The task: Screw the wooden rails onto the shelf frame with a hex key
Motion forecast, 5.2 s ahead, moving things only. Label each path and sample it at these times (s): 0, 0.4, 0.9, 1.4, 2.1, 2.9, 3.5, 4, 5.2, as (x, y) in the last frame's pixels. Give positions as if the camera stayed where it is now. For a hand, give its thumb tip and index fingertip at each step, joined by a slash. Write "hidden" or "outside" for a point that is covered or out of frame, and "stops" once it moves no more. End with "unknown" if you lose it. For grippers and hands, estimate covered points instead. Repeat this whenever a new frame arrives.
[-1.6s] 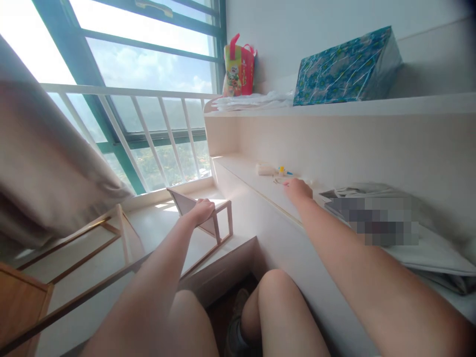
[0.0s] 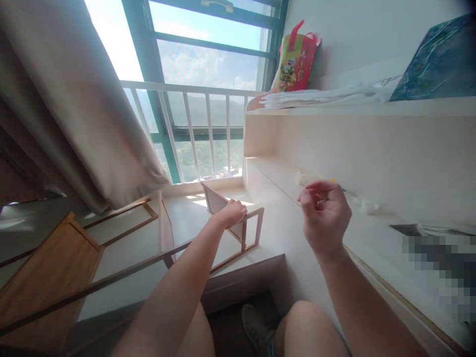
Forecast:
wooden shelf panel: (220, 206) (225, 204) (235, 208) (238, 214) (241, 213) (244, 211) (243, 211) (241, 212) (237, 212)
small metal screw: (300, 201) (257, 219) (258, 218) (257, 222) (251, 226) (254, 230) (258, 249) (250, 253) (249, 253)
left hand: (243, 213)/(240, 219) (245, 212)/(241, 220) (250, 209)/(248, 216) (250, 210)/(248, 216) (251, 211)/(248, 217) (253, 211)/(252, 217) (252, 210)/(252, 213) (251, 211)/(252, 214) (250, 212)/(249, 220)
right hand: (304, 190)/(307, 187) (263, 219)/(262, 219) (262, 218)/(259, 218) (260, 222)/(256, 222) (253, 226)/(249, 226) (257, 228)/(253, 227) (259, 251)/(258, 251) (253, 256)/(250, 256) (253, 254)/(251, 254)

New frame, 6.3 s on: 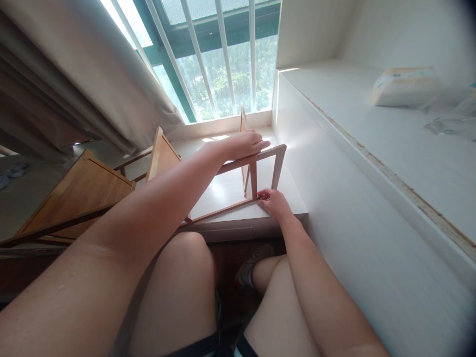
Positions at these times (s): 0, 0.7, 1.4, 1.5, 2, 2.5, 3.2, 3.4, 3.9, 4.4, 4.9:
right hand: (261, 202)/(258, 196) (263, 201)/(259, 195) (263, 201)/(259, 195) (263, 201)/(259, 195) (262, 201)/(259, 195) (261, 201)/(259, 195) (261, 201)/(259, 195) (261, 202)/(259, 196) (268, 197)/(264, 194) (272, 198)/(267, 197) (273, 203)/(269, 206)

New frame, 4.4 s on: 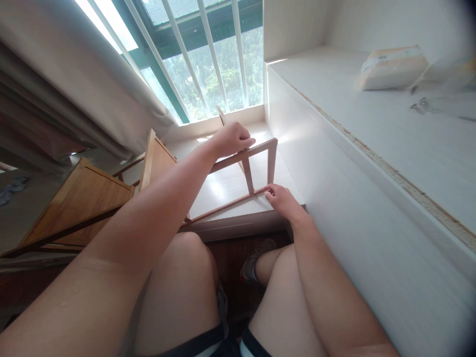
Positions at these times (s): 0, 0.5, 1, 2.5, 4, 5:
wooden shelf panel: (234, 146) (229, 145) (224, 147) stops
metal hex key: hidden (265, 200) (271, 212) (260, 203) stops
right hand: (267, 193)/(263, 192) (269, 197)/(266, 200) (277, 214)/(274, 210) (264, 203)/(263, 204) (265, 204)/(266, 208) (263, 204)/(266, 210)

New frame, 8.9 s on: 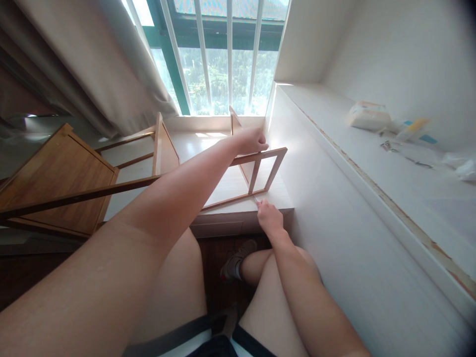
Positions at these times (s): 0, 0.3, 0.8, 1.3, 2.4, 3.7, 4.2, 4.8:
metal hex key: (256, 200) (255, 205) (255, 211) stops
left hand: (264, 149)/(254, 143) (265, 153)/(253, 151) (267, 159)/(253, 157) (269, 161)/(254, 159) stops
right hand: (258, 202)/(261, 208) (257, 208)/(259, 214) (258, 214)/(257, 220) (260, 218)/(259, 223) (259, 217)/(260, 222) (261, 215)/(257, 227) (257, 216)/(255, 224) (256, 216)/(254, 225)

